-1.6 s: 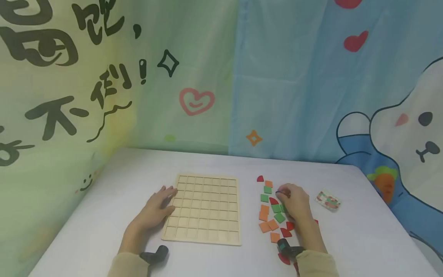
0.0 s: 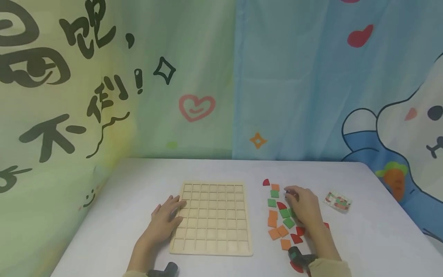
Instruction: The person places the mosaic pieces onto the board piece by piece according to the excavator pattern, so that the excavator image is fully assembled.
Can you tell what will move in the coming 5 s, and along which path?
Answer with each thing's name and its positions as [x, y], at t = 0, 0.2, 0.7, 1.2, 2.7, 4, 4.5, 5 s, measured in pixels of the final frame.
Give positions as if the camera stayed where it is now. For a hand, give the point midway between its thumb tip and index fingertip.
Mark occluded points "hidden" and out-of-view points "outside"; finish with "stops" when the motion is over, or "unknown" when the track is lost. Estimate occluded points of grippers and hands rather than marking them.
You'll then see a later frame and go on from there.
dark blue semicircle tile: [288, 192] [286, 191] [287, 194] [283, 193] [266, 194] [240, 203] stops
right hand: [289, 189] [288, 190] [289, 190] [287, 189] [269, 191] [244, 199] stops

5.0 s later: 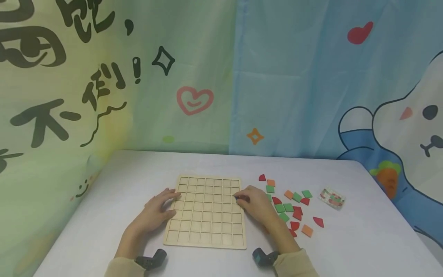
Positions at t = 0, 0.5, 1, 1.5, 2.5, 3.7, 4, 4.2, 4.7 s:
orange square tile: [271, 182] [271, 182] [271, 182] [270, 185] [272, 187] [236, 205] [236, 207] stops
right hand: [241, 197] [249, 191] [276, 182] [274, 184] [276, 185] [241, 200] [241, 203] stops

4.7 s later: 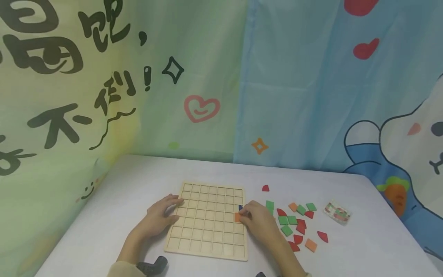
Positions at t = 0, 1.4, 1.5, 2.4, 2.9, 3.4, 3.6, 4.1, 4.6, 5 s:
green square tile: [269, 204] [269, 204] [269, 204] [236, 208] [228, 216] stops
right hand: [244, 214] [272, 202] [271, 202] [242, 204] [233, 212] [234, 212] [234, 214] [264, 203] [269, 210] [268, 207]

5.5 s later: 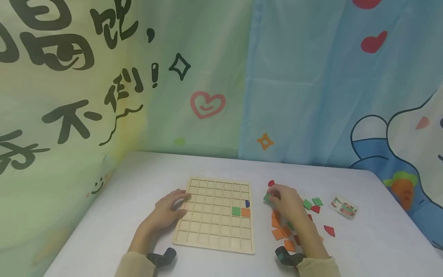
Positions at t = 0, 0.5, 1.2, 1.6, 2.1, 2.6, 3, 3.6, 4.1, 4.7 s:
green square tile: [267, 199] [265, 198] [231, 205] [226, 210] stops
right hand: [272, 194] [269, 194] [236, 203] [231, 207] [232, 206] [234, 208] [253, 198] [290, 199] [296, 200] [237, 207]

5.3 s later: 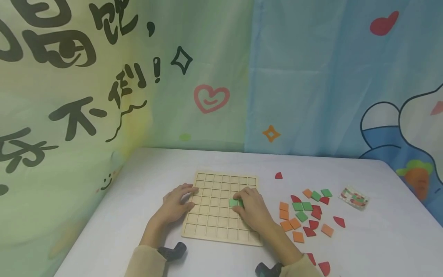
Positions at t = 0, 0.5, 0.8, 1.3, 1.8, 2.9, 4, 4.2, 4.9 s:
green square tile: [233, 203] [257, 199] [269, 200] hidden hidden hidden [271, 200] [270, 194] [243, 204]
right hand: [238, 201] [259, 196] [269, 195] [250, 203] [248, 197] [249, 192] [273, 199] [271, 192] [248, 201]

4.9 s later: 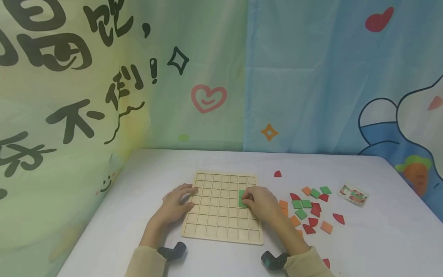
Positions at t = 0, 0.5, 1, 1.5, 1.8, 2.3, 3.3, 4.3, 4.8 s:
green square tile: [306, 204] [306, 204] [306, 204] [306, 204] [306, 202] [305, 200] [233, 202] stops
right hand: [247, 200] [247, 201] [247, 198] [304, 199] [310, 203] [308, 197] [239, 199] [297, 197] [301, 204]

